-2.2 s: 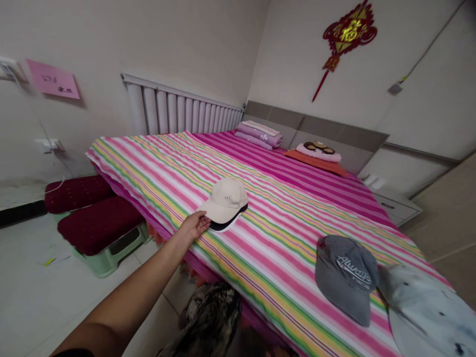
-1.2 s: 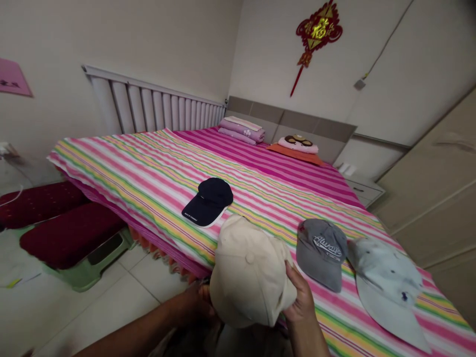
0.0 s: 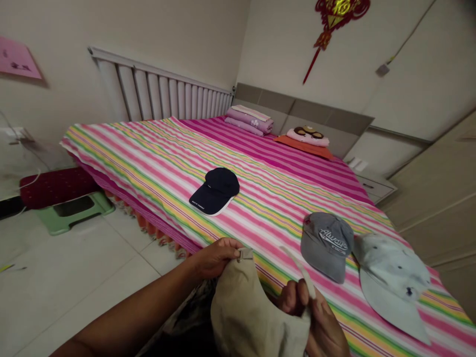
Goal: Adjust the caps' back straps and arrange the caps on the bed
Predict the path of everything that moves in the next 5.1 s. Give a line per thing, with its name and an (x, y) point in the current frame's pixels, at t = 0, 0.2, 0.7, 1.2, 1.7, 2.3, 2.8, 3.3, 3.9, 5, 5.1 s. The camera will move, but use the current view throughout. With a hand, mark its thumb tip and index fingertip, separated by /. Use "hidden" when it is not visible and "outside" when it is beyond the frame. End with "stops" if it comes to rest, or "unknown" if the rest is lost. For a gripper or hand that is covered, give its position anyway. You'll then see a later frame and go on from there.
beige baseball cap: (251, 315) (250, 317) (246, 316) (243, 320) (244, 323) (245, 325) (246, 328) (246, 328) (247, 327) (251, 324) (251, 326)
left hand: (241, 255)/(246, 254) (241, 255)/(245, 256) (250, 260)/(253, 260) (250, 259)/(252, 262) (256, 264)/(254, 262) (261, 268)/(256, 267) (265, 271)/(262, 268) (267, 288)/(265, 271) (267, 287)/(264, 270) (266, 285)/(263, 269) (268, 289)/(265, 272)
right hand: (315, 298)/(305, 306) (315, 283)/(306, 296) (285, 269)/(275, 269) (273, 272)/(274, 289) (272, 276)/(277, 294) (272, 274)/(275, 289) (273, 272)/(277, 286) (271, 272)/(272, 285) (272, 270)/(272, 283) (274, 276)/(271, 283) (271, 281)/(273, 290)

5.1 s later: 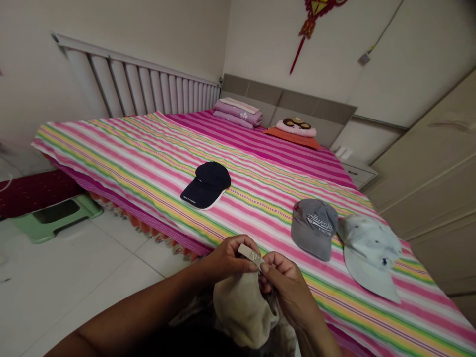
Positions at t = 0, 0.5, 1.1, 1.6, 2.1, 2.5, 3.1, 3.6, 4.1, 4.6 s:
beige baseball cap: (244, 304) (243, 304) (249, 319) (250, 319) (252, 326) (252, 327) (253, 326) (252, 325) (252, 323) (256, 328)
left hand: (258, 270)/(256, 255) (255, 257)/(256, 246) (262, 264)/(265, 261) (265, 254)/(256, 259) (266, 270)/(261, 270) (273, 266)/(265, 277) (272, 272)/(267, 273) (273, 270)/(263, 271) (269, 265)/(258, 263) (271, 272)/(268, 269)
right hand: (260, 263)/(264, 271) (267, 264)/(269, 276) (274, 269)/(279, 287) (273, 267)/(275, 278) (268, 280)/(268, 277) (271, 285)/(267, 276) (272, 282)/(275, 282) (270, 284)/(276, 285) (298, 282)/(287, 304) (284, 285)/(285, 299)

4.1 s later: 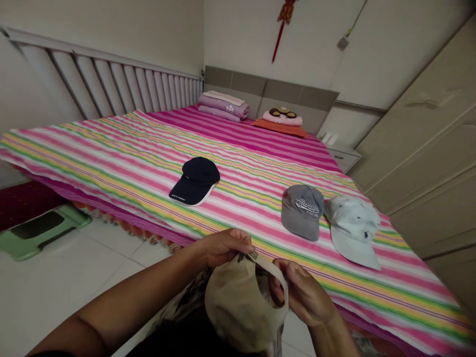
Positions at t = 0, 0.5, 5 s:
left hand: (255, 250)/(246, 249) (257, 256)/(255, 254) unknown
right hand: (283, 261)/(274, 283) (270, 266)/(272, 279) unknown

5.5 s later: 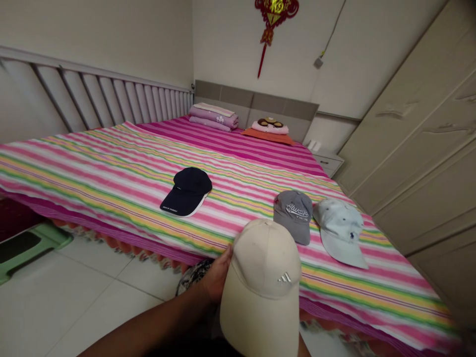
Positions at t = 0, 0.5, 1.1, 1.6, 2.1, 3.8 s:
beige baseball cap: (262, 283) (236, 262) (249, 211) (256, 194) (256, 199) (252, 202)
left hand: (235, 243)/(259, 252) (220, 230)/(244, 240) (227, 220)/(238, 216) (241, 203)/(242, 196) (240, 208)/(238, 203) (170, 208)/(168, 212)

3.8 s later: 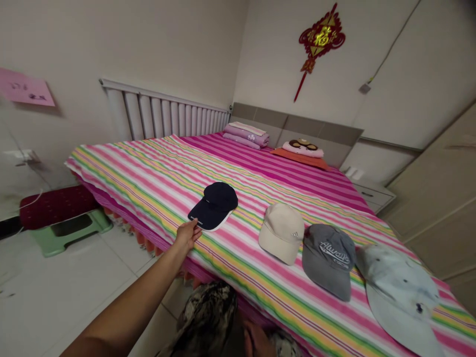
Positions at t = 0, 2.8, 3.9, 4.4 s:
navy baseball cap: (215, 204) (287, 309) outside outside
left hand: (197, 218)/(195, 222) (231, 326)/(241, 314) (273, 299)/(275, 299) (283, 290)/(278, 293)
right hand: (248, 331)/(239, 324) (343, 323)/(334, 310) (354, 356)/(334, 349) (324, 325)/(310, 322)

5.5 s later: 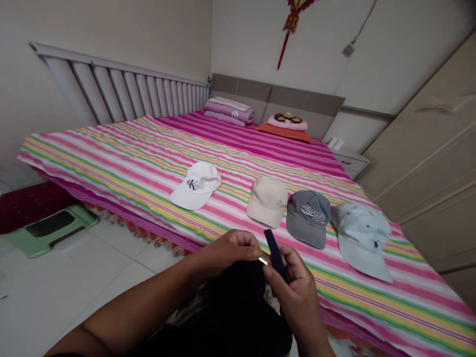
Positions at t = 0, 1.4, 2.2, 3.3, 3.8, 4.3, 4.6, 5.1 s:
left hand: (264, 253)/(257, 256) (261, 258)/(255, 260) (260, 265)/(256, 251) (260, 258)/(259, 252) (258, 258)/(258, 251) (256, 260)/(258, 254) stops
right hand: (266, 262)/(269, 250) (271, 258)/(274, 275) (267, 257)/(269, 269) (267, 255)/(268, 267) (266, 255)/(266, 265) (266, 257)/(265, 270) (265, 262)/(267, 274) (264, 264)/(266, 278)

